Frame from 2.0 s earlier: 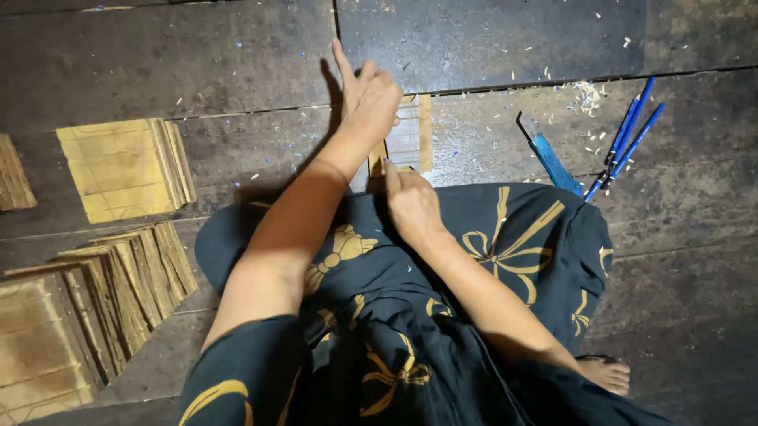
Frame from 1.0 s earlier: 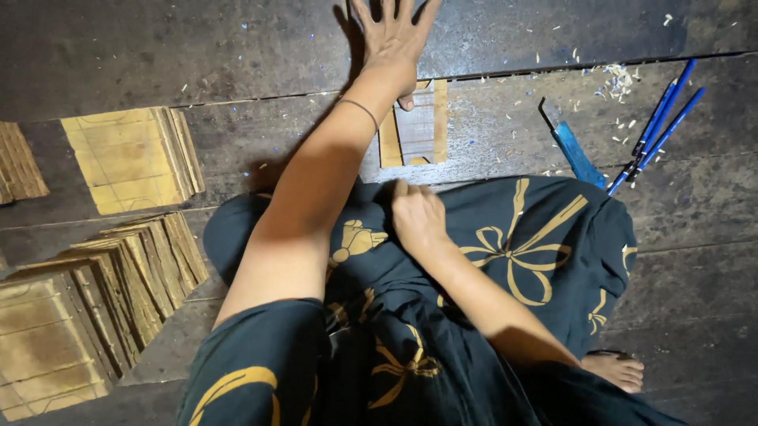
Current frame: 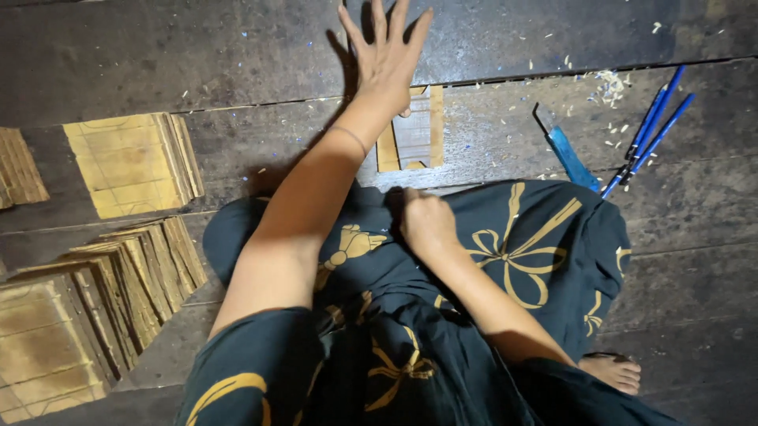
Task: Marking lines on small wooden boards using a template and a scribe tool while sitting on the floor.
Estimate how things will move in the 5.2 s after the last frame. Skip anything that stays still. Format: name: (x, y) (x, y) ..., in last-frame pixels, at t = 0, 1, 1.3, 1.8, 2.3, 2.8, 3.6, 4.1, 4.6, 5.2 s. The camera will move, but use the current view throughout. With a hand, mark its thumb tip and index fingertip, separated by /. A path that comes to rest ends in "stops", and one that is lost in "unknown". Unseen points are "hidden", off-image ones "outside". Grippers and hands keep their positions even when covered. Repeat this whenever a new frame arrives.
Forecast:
blue marking pencil: (392, 111) (396, 105) (396, 103) hidden hidden hidden hidden (414, 180) (399, 197) (421, 173)
left hand: (401, 104)/(427, 11) (410, 169)/(404, 143) (410, 167)/(403, 145) (409, 167)/(402, 146) (409, 167)/(404, 145) (406, 166)/(405, 139) (395, 156)/(398, 144) (400, 154)/(410, 129) stops
right hand: (412, 213)/(414, 199) (404, 106)/(401, 105) (404, 104)/(407, 109) (412, 105)/(416, 111) (425, 107)/(425, 110) (429, 106)/(427, 108) (432, 115)/(433, 106) (425, 195)/(421, 180) (405, 207)/(400, 194) (425, 187)/(425, 170)

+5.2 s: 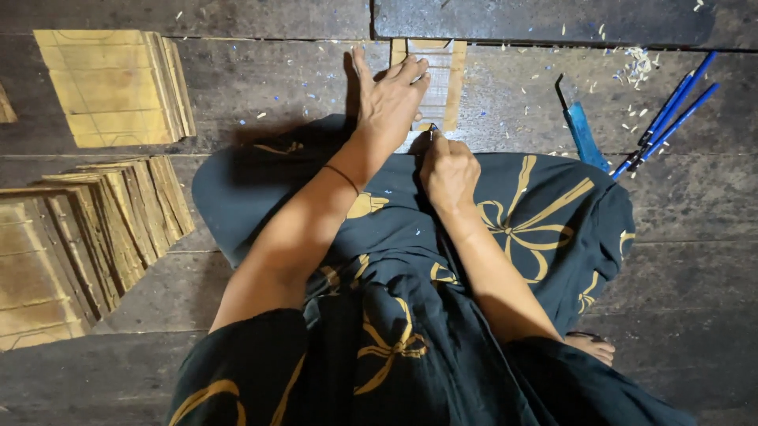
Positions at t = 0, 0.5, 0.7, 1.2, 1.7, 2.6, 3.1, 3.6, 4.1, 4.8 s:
grey lined template: (431, 88) (436, 82) (495, 90) (494, 80) (491, 75) (506, 76) (533, 37) (537, 40) (514, 55) (495, 71)
blue marking pencil: (434, 133) (474, 74) (517, 104) (511, 99) (509, 95) (513, 100) (546, 60) (555, 59) (526, 79) (508, 93)
small yellowish wooden board: (428, 85) (435, 83) (428, 76) (375, 52) (115, 58) (67, 27) stops
small orange-brown wooden board: hidden hidden hidden hidden hidden hidden outside outside (465, 15) (408, 70)
left hand: (412, 110)/(424, 76) (395, 82)/(413, 61) (416, 89)/(406, 42) (399, 94)/(350, 8) (169, 82)/outside outside unknown
right hand: (436, 148)/(439, 130) (417, 112)/(474, 75) (470, 115)/(524, 100) (468, 106)/(522, 95) (467, 102)/(519, 90) (471, 100)/(533, 92) (490, 68)/(558, 58) (496, 67)/(563, 56) (476, 78)/(539, 69) (461, 101)/(510, 89)

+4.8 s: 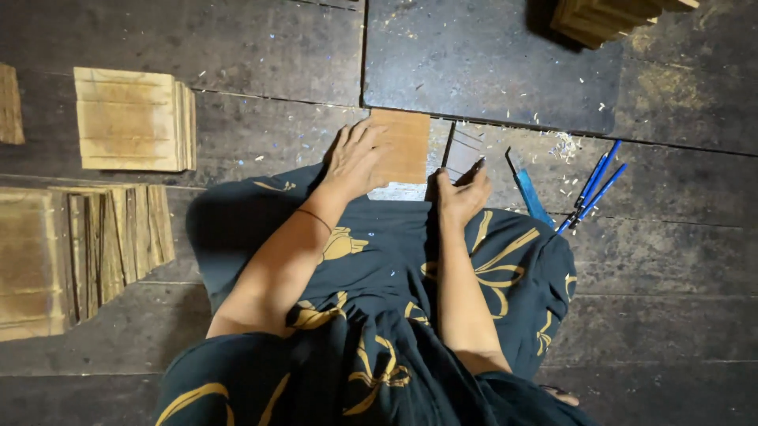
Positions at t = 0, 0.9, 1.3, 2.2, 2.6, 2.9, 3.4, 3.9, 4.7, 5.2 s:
grey lined template: (465, 150) (405, 141) (404, 141) (405, 141) (405, 140) (406, 141) (405, 140) (404, 139) (407, 140) (399, 137)
blue marking pencil: (477, 167) (423, 155) (425, 152) (429, 130) (425, 131) (421, 191) (432, 120) (411, 201) (384, 126) (378, 131)
left hand: (385, 186)/(390, 151) (394, 185)/(392, 133) (393, 178)/(393, 135) (399, 172)/(402, 134) (399, 173)/(402, 135) (399, 172)/(403, 135) (401, 173)/(405, 134) (397, 171)/(400, 133) (387, 127)/(422, 38) (389, 124)/(431, 27)
right hand: (440, 173)/(478, 164) (402, 177)/(425, 149) (402, 173)/(426, 146) (433, 136)/(432, 128) (429, 135)/(424, 140) (430, 196)/(425, 197) (436, 122)/(429, 121) (418, 206)/(412, 208) (375, 149)/(378, 136) (377, 163)/(381, 145)

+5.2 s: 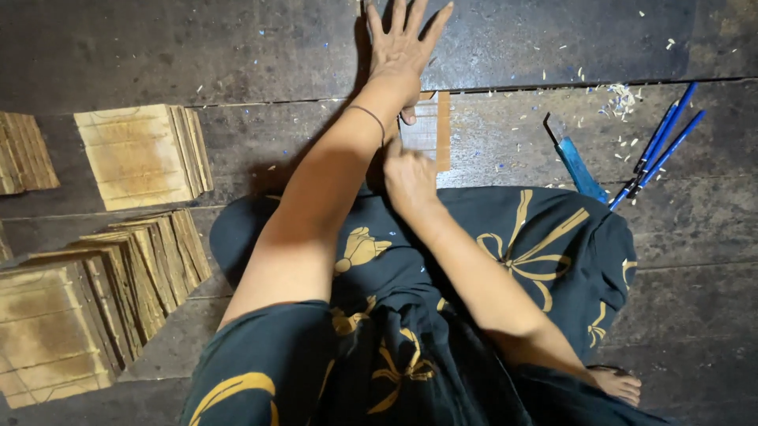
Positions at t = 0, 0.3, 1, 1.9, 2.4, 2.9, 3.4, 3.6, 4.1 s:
grey lined template: (420, 130) (420, 131) (427, 133) (433, 140) (424, 145) stops
blue marking pencil: (397, 125) hidden hidden (464, 124) (421, 112) (414, 109) (409, 109) (409, 107) (421, 104)
left hand: (408, 117)/(448, 1) (408, 114)/(449, 0) (409, 119)/(443, 5) (423, 171)/(427, 135) (422, 174)/(419, 138) (423, 170)/(418, 152) (419, 167)/(417, 155) (418, 168)/(417, 152) (411, 167)/(417, 146)
right hand: (398, 161)/(400, 140) (406, 204)/(409, 194) (397, 182)/(402, 164) (476, 133)/(471, 126) (433, 118)/(427, 114) (419, 113)/(417, 110) (418, 111)/(413, 111) (423, 112)/(417, 111) (436, 110)/(435, 114)

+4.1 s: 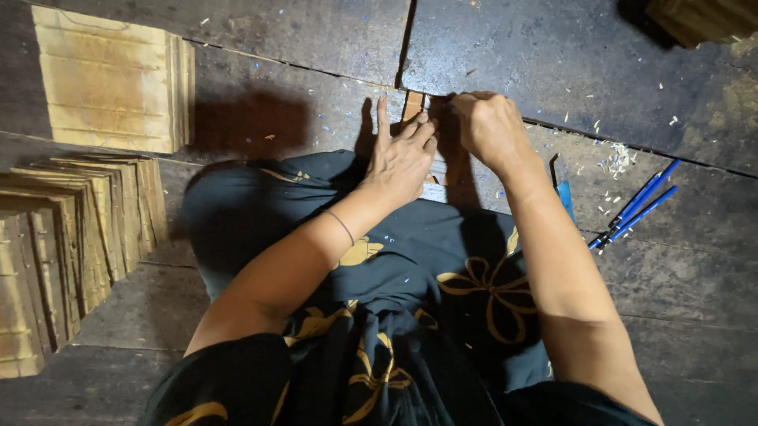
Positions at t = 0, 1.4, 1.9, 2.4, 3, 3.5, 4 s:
blue marking pencil: (450, 99) hidden (478, 168) (434, 188) stops
left hand: (418, 162)/(431, 142) (414, 168)/(430, 146) (425, 172)/(434, 137) (424, 158)/(435, 138) (423, 157)/(437, 134) (427, 150)/(437, 135) (432, 147)/(437, 135)
right hand: (463, 111)/(460, 114) (467, 112)/(469, 119) (482, 179)/(480, 170) (436, 202)/(438, 185) (437, 202)/(439, 183) (437, 200)/(442, 178) (443, 197)/(443, 186)

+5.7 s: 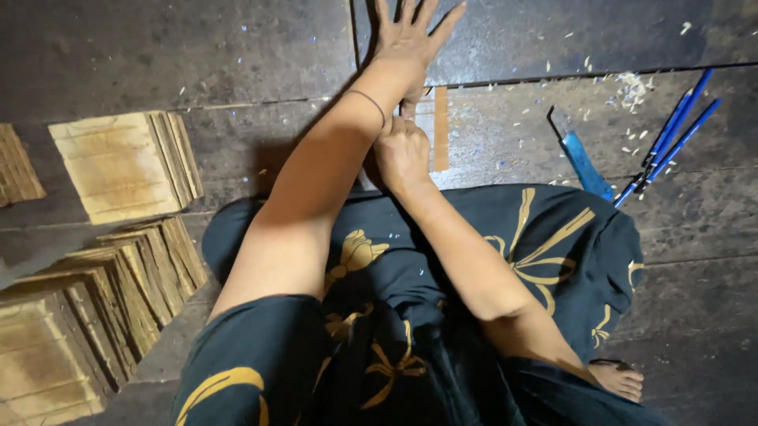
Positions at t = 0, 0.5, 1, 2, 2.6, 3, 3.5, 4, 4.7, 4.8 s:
grey lined template: (423, 124) (414, 119) (490, 122) (495, 114) (493, 109) (488, 108) (459, 103) stops
blue marking pencil: (398, 111) (451, 116) (523, 146) (522, 140) (525, 135) (523, 129) (240, 200) (202, 181) (204, 198) (200, 193)
small orange-brown wooden board: (420, 128) (420, 128) (413, 123) (146, 133) stops
tall stack of wooden boards: (80, 322) (80, 322) (80, 322) (80, 322) (80, 322) (80, 322) (111, 248) (109, 239) (63, 245) (56, 248)
left hand: (401, 109)/outside (392, 107)/(390, 42) (452, 151)/(399, 99) (188, 154)/(87, 98) (216, 181)/(154, 147) (238, 269)/(160, 304) (222, 233)/(147, 263) (212, 233)/(161, 245) (196, 230)/(133, 255) (193, 231)/(128, 259)
right hand: (387, 131)/(389, 118) (389, 153)/(442, 116) (462, 144)/(514, 137) (471, 145)/(517, 136) (466, 139)/(519, 130) (466, 137)/(509, 130) (247, 236)/(236, 206) (202, 214)/(194, 186) (201, 246)/(197, 206) (206, 211)/(198, 203)

